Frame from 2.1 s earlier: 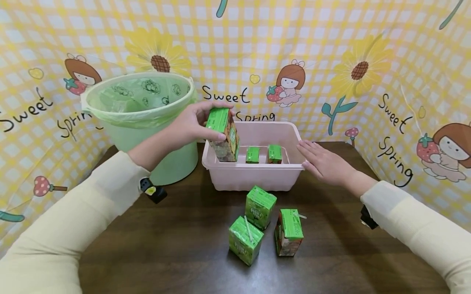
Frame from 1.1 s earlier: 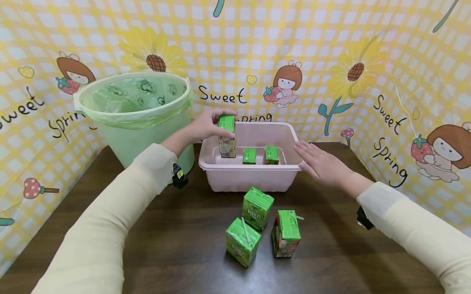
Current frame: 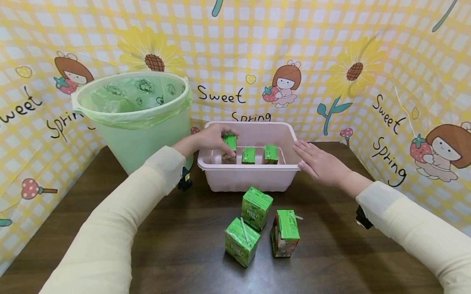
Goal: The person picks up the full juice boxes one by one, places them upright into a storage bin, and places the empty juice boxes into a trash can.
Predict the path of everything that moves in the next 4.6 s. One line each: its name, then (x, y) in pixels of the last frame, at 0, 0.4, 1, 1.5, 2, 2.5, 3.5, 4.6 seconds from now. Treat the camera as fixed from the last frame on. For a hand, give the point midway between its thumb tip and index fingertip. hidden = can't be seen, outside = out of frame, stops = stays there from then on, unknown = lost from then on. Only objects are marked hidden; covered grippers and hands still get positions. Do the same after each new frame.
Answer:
left hand: (231, 145) (231, 148) (230, 153) (230, 154) (232, 152) (232, 145) (215, 133) (158, 126)

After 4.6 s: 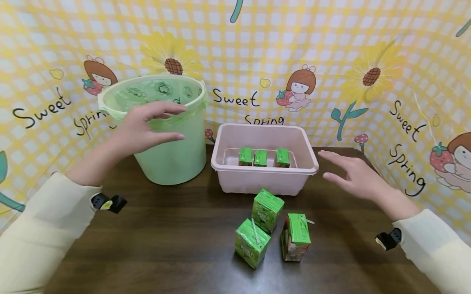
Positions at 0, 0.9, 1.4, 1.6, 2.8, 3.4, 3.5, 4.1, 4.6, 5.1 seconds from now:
green and orange juice box with straw: (295, 237) (295, 237) (295, 237) (295, 237) (295, 238) (297, 236) (298, 235) (307, 209) (300, 173) (270, 148)
left hand: (177, 126) (142, 118) (140, 118) (140, 118) (138, 111) unknown
right hand: (311, 163) (311, 199) (300, 215) (295, 219) (287, 228) (289, 227) (291, 225) (303, 201) (295, 168) (264, 142)

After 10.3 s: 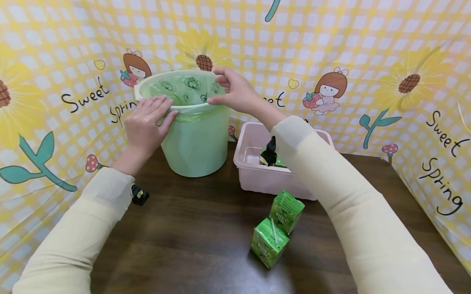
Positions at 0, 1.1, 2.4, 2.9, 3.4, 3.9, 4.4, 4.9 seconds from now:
green juice box: (286, 212) (286, 212) (286, 212) (289, 213) (289, 213) (290, 213) (292, 213) (293, 200)
right hand: (202, 86) (262, 147) (277, 201) (278, 203) (277, 205) (278, 206) (279, 206) (281, 193)

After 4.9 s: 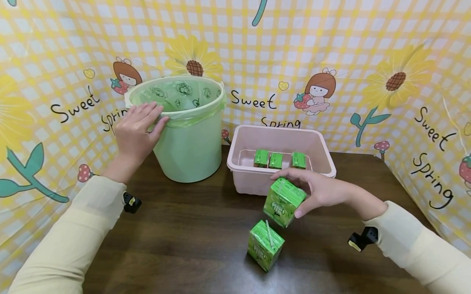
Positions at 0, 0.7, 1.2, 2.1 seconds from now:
green juice box: (284, 202) (270, 159) (249, 116) (217, 72)
right hand: (274, 195) (261, 151) (241, 108) (211, 61)

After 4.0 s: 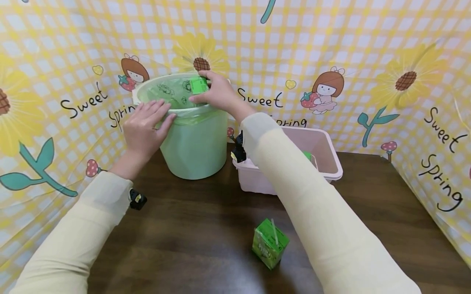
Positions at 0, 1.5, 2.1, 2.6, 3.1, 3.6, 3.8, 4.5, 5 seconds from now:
right hand: (187, 86) (193, 90) (211, 119) (232, 158) (258, 203) (263, 225) (262, 230) stops

